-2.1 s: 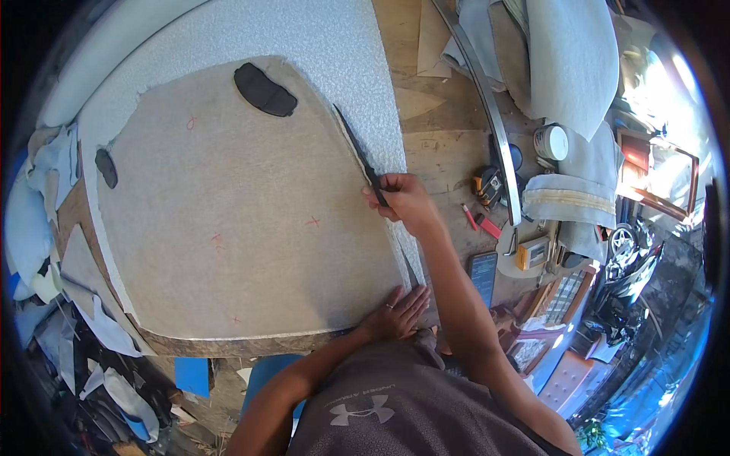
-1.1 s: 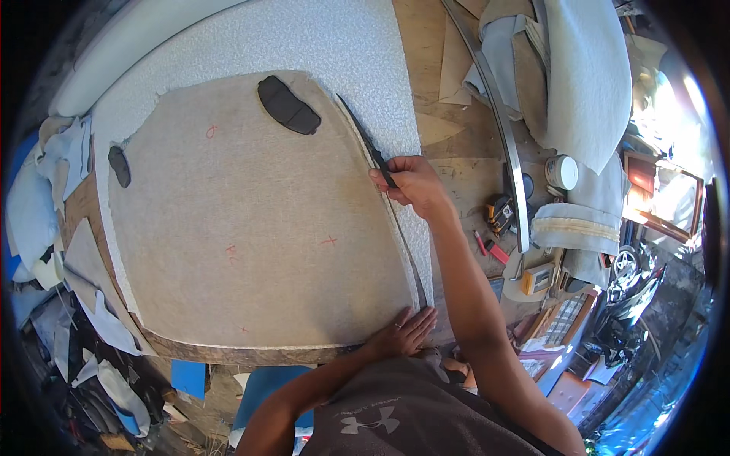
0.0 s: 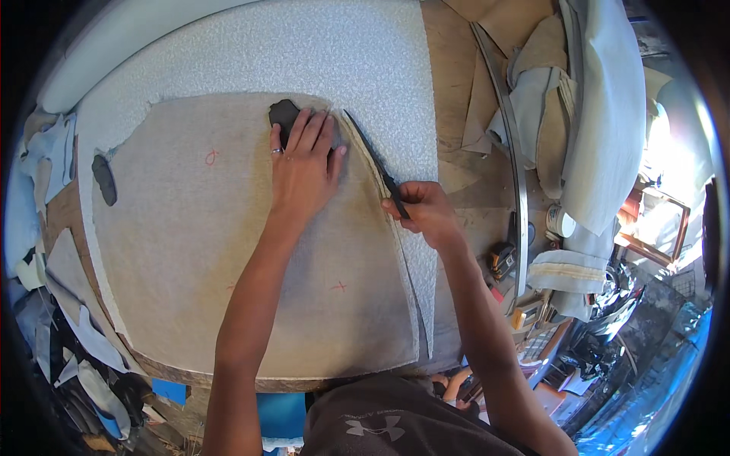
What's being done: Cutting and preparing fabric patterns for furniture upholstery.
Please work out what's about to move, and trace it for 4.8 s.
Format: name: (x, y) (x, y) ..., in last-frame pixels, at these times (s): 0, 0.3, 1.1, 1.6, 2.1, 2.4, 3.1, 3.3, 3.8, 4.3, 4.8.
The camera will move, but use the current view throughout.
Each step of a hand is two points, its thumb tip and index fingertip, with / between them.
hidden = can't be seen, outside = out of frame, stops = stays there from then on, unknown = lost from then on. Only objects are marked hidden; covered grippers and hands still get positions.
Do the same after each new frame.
large black scissors: (383, 173) (378, 158) (377, 116) (379, 104) (374, 103) (385, 102) (366, 99) (356, 96) (345, 96) (342, 96) (328, 94)
right hand: (385, 203)/(394, 209) (381, 188)/(390, 196) (395, 145)/(409, 144) (410, 130)/(419, 125) (419, 130)/(411, 129) (424, 116)/(411, 123) (412, 112)/(403, 116) (399, 108)/(389, 113) (388, 110)/(382, 113) (388, 109)/(377, 113) (364, 107)/(359, 111)

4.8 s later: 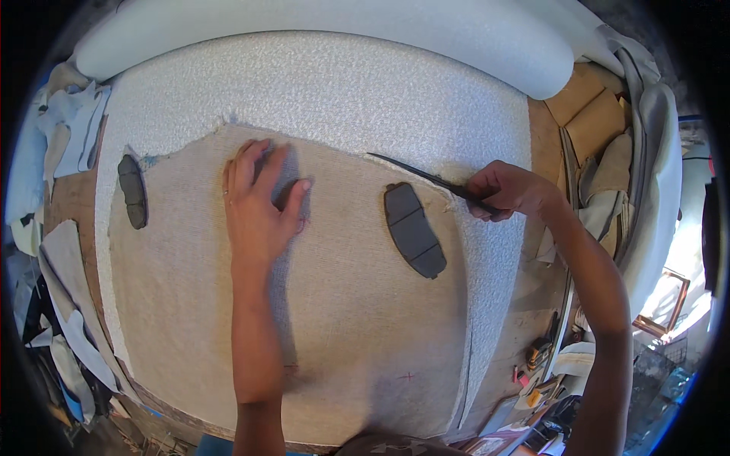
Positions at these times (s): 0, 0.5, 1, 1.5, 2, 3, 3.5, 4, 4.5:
large black scissors: (441, 184) (413, 170) (379, 154) (345, 143) (328, 137) (292, 113) (283, 83) (284, 89) (258, 110)
left hand: (302, 182)/(294, 151) (300, 180)/(259, 142) (301, 177)/(244, 137) stops
right hand: (477, 211)/(472, 215) (447, 196)/(442, 200) (422, 184)/(414, 185) (380, 172)/(383, 174) (353, 164)/(361, 164) (322, 118)/(334, 122) (320, 77)/(323, 75) (321, 88)/(323, 83) (289, 115)/(300, 106)

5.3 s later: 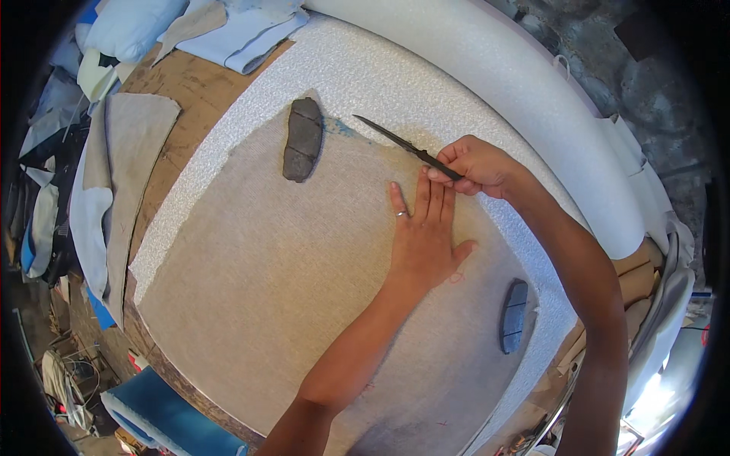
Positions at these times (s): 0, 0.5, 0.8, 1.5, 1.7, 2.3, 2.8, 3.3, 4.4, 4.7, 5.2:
large black scissors: (416, 152) (379, 127) (352, 107) (313, 76) (315, 80) (320, 48) outside outside (566, 302) (561, 301) (554, 298)
left hand: (474, 240)/(448, 184) (475, 239)/(447, 180) (473, 238)/(447, 180) (468, 239)/(454, 185) (466, 236)/(462, 189) (469, 234)/(460, 189) (456, 232)/(455, 187) (415, 401)/(427, 377) (436, 395)/(441, 359) stops
right hand: (431, 174)/(449, 181) (381, 145)/(397, 154) (354, 122)/(368, 130) (312, 91)/(322, 99) (316, 89)/(325, 97) (324, 61)/(299, 71) outside outside (583, 314)/(580, 313) (582, 311)/(576, 309) (577, 307)/(569, 304)

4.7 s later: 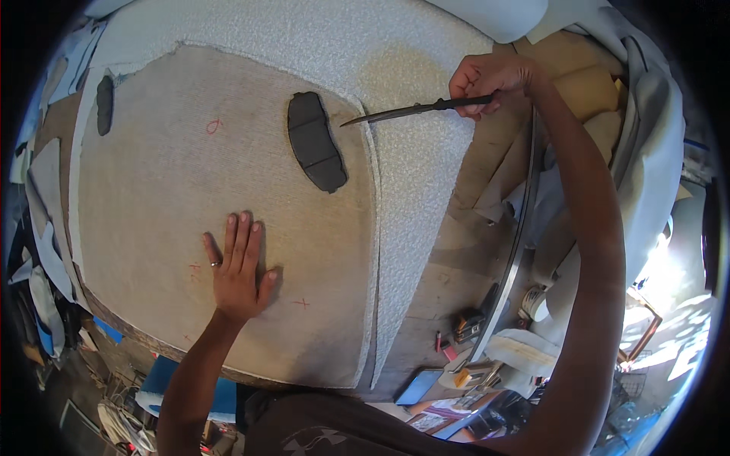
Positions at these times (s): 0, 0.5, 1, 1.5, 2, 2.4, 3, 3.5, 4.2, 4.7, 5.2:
large black scissors: (428, 107) (412, 107) (411, 107) (417, 106) (485, 297) (384, 396) (288, 402) (192, 371) (108, 329) (97, 303) (97, 296)
right hand: (474, 115)/(466, 115) (459, 111)/(449, 111) (465, 104)/(448, 109) (474, 105)/(463, 110) (493, 344)/(488, 331) (383, 409)/(380, 410) (295, 417)/(286, 409) (204, 391)/(206, 388) (110, 349)/(116, 353) (95, 320)/(98, 321) (95, 314)/(98, 315)

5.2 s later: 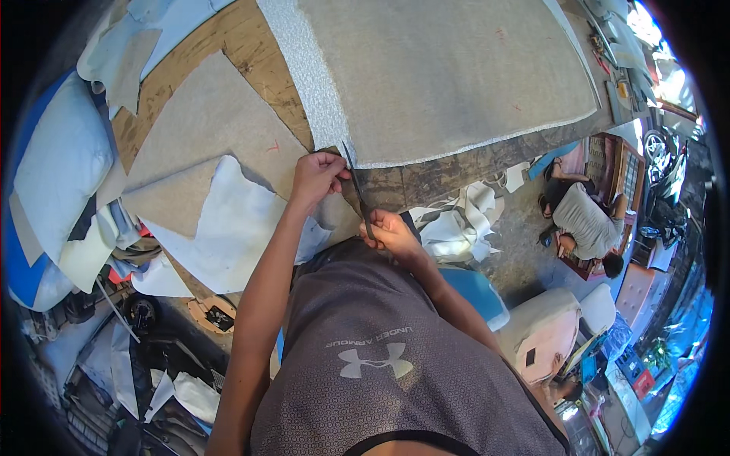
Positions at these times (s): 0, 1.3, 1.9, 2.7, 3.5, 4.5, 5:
large black scissors: (360, 198) (345, 147) (333, 114) (322, 87) (308, 56) (295, 24) (291, 11)
white textured fabric strip: (308, 71) (293, 50) (288, 45) (290, 46) (289, 52) (295, 56) (292, 46)
left hand: (342, 163)/(345, 166) (337, 169)/(342, 173) (337, 176)/(343, 177) (339, 178)/(342, 176) (340, 181)/(343, 178) stops
right hand: (363, 230)/(367, 231) (347, 175)/(354, 179) (332, 141)/(342, 148) (322, 108)/(322, 110) (305, 74)/(307, 80) (292, 38)/(292, 43) (287, 22)/(285, 28)

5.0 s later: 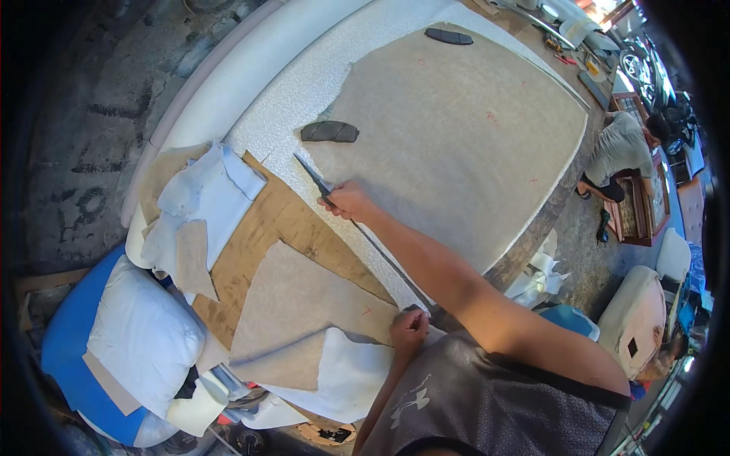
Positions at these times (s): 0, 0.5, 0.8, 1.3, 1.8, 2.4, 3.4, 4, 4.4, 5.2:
large black scissors: (319, 185) (309, 171) (309, 167) (302, 162) (355, 244) (585, 300) (571, 87) (542, 54) (546, 59) (546, 59)
white textured fabric strip: (348, 234) (343, 229) (348, 228) (344, 225) (375, 261) (576, 314) hidden hidden hidden hidden
left hand: (427, 316)/(426, 313) (427, 318)/(426, 317) (429, 317)/(427, 315) (428, 318)/(427, 315) (454, 334)/(455, 331) (421, 227)/(392, 211) (473, 207)/(447, 195) (481, 208)/(453, 197) (481, 208)/(454, 197) (403, 175)/(376, 173)
right hand: (322, 196)/(324, 203) (308, 184)/(317, 191) (309, 181)/(316, 187) (304, 177)/(312, 182) (372, 257)/(372, 259) (588, 317)/(593, 318) (578, 105)/(580, 106) (552, 71)/(550, 71) (549, 75)/(546, 73) (560, 155)/(559, 137)

